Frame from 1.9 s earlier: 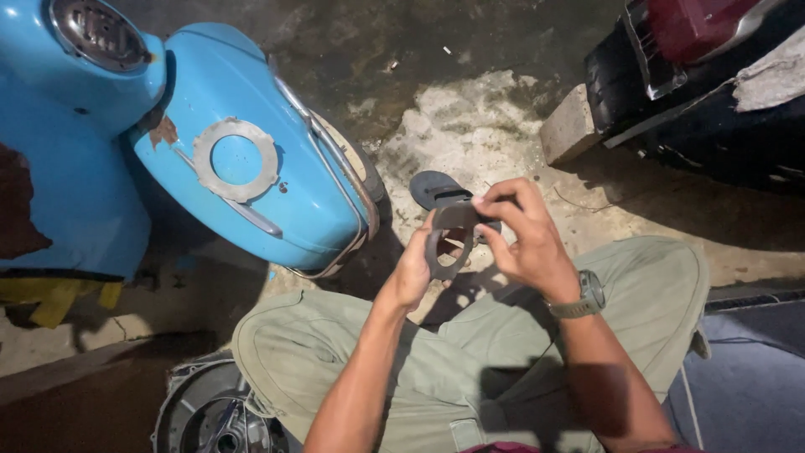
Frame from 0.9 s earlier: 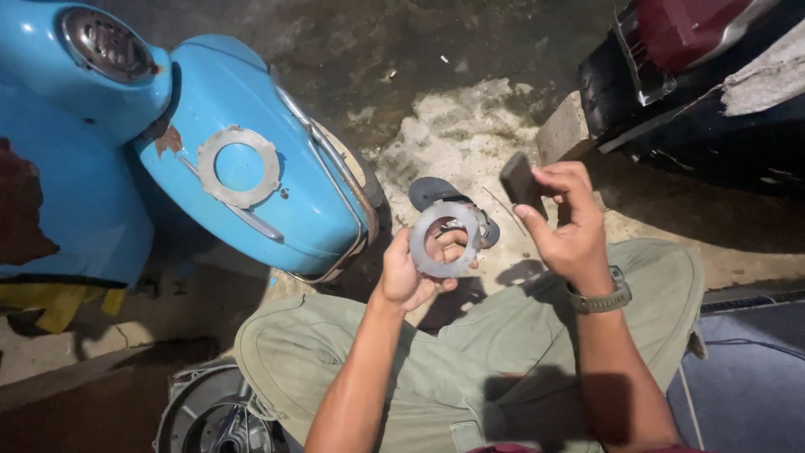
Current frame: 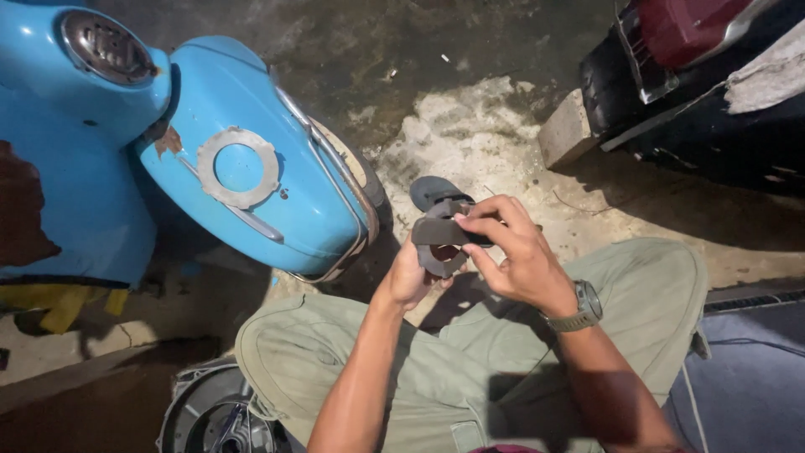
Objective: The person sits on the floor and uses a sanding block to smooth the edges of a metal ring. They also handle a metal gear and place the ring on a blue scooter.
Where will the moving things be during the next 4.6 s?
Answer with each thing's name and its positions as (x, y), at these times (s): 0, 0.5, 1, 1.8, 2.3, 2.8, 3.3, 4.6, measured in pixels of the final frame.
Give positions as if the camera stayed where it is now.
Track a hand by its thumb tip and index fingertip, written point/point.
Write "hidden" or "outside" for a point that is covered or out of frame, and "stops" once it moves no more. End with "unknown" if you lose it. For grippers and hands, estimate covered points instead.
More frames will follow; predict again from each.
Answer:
smooth flat metal ring: (444, 240) (440, 243) (446, 244) (449, 244) (441, 240) (442, 239) (428, 230) (399, 229)
dark sanding block: (455, 232) (470, 215) (459, 226) (469, 216) (480, 211) (475, 213) (471, 220) (445, 249)
left hand: (425, 216)/(461, 225) (420, 220)/(455, 233) (422, 219)/(455, 230) (414, 214)/(464, 228) (407, 216)/(454, 226) (401, 213)/(454, 226) (390, 203)/(435, 218) (350, 211)/(410, 185)
right hand: (462, 244)/(458, 223) (475, 228)/(473, 209) (466, 238)/(462, 221) (472, 230)/(470, 209) (480, 223)/(482, 201) (471, 226)/(476, 202) (472, 236)/(474, 212) (456, 260)/(451, 245)

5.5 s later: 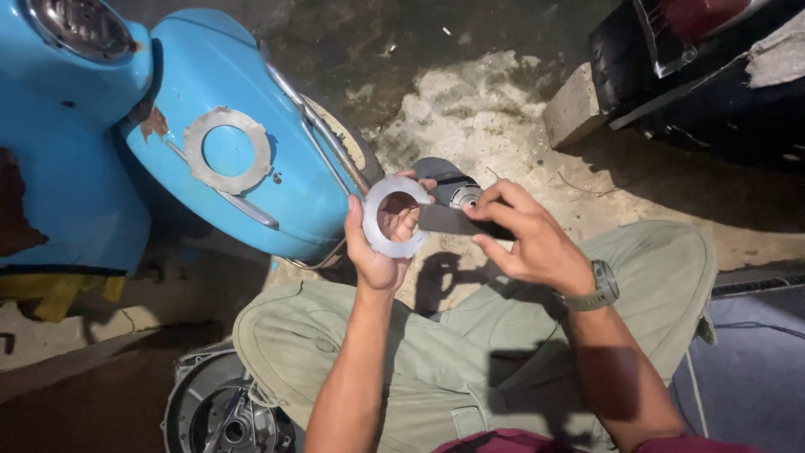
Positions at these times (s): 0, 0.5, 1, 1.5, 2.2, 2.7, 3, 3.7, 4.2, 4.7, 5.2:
smooth flat metal ring: (398, 216) (403, 217) (410, 222) (415, 221) (414, 223) (414, 223) (409, 222) (410, 222) (407, 220) (398, 215) (392, 215)
dark sanding block: (465, 223) (449, 239) (484, 220) (473, 229) (473, 231) (468, 234) (470, 237) (465, 241) (479, 229) (463, 226) (444, 227)
left hand: (344, 197)/(410, 171) (351, 196)/(414, 171) (362, 191)/(428, 178) (370, 188)/(434, 182) (370, 189)/(434, 185) (373, 188)/(436, 185) (367, 186)/(431, 181) (367, 187)/(431, 179) (363, 187)/(427, 178) (347, 195)/(407, 168) (342, 210)/(391, 166)
right hand: (475, 238)/(472, 221) (461, 250)/(458, 239) (478, 230)/(471, 225) (471, 243)/(462, 241) (472, 240)/(462, 239) (468, 245)/(458, 243) (469, 249)/(463, 242) (469, 253)/(461, 244) (480, 242)/(475, 228) (473, 246)/(468, 226) (448, 250)/(447, 223)

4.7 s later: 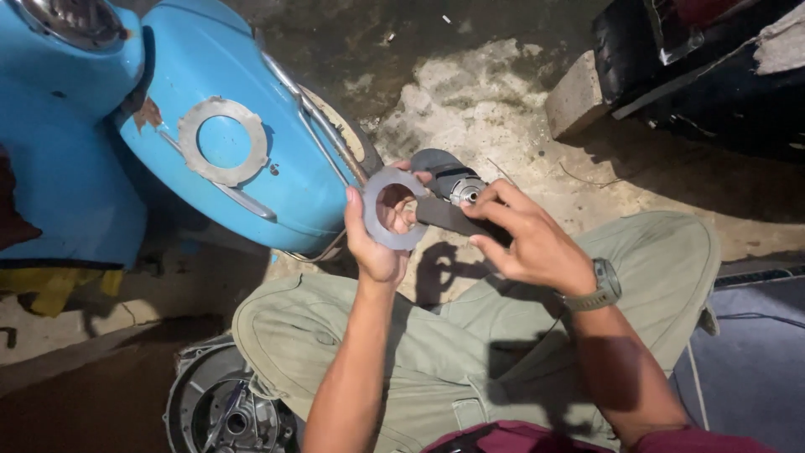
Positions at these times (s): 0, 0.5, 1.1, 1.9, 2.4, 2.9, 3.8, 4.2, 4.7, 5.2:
smooth flat metal ring: (396, 209) (390, 209) (383, 210) (389, 213) (375, 212) (392, 216) (384, 214) (391, 214) (385, 209) (382, 208)
dark sanding block: (463, 220) (443, 221) (439, 224) (435, 220) (433, 233) (433, 225) (432, 230) (432, 222) (465, 203) (450, 211)
left hand: (345, 190)/(406, 161) (339, 204)/(389, 159) (329, 212)/(376, 160) (346, 212)/(384, 160) (324, 223)/(360, 167) (339, 222)/(387, 163) (329, 223)/(378, 161) (334, 220)/(388, 160) (315, 212)/(385, 150) (311, 211)/(385, 147)
right hand: (473, 240)/(468, 219) (447, 244)/(446, 216) (447, 248)/(443, 222) (442, 243)/(440, 217) (439, 254)/(438, 229) (441, 246)/(440, 221) (437, 247)/(438, 224) (440, 239)/(438, 214) (461, 221)/(470, 181) (448, 230)/(452, 190)

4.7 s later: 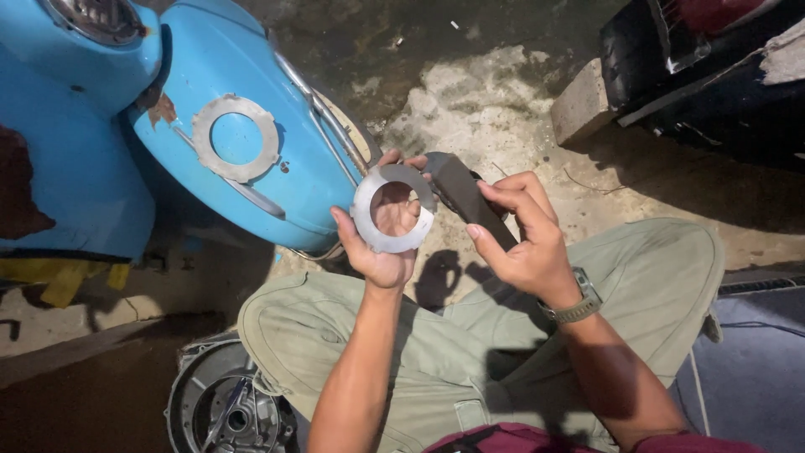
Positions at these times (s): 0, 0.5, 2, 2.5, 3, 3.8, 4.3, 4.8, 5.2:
dark sanding block: (474, 205) (459, 212) (443, 223) (437, 223) stops
left hand: (324, 209)/(395, 151) (320, 209)/(396, 148) (333, 207)/(389, 151) (341, 208)/(391, 156) (327, 210)/(379, 152) (335, 209)/(387, 156) (336, 209)/(390, 156) (332, 208)/(385, 155) (343, 211)/(396, 159)
right hand: (469, 223)/(480, 183) (456, 231)/(462, 192) (444, 248)/(444, 229) (440, 248)/(438, 233) (439, 254)/(439, 238) (436, 253)/(435, 233) stops

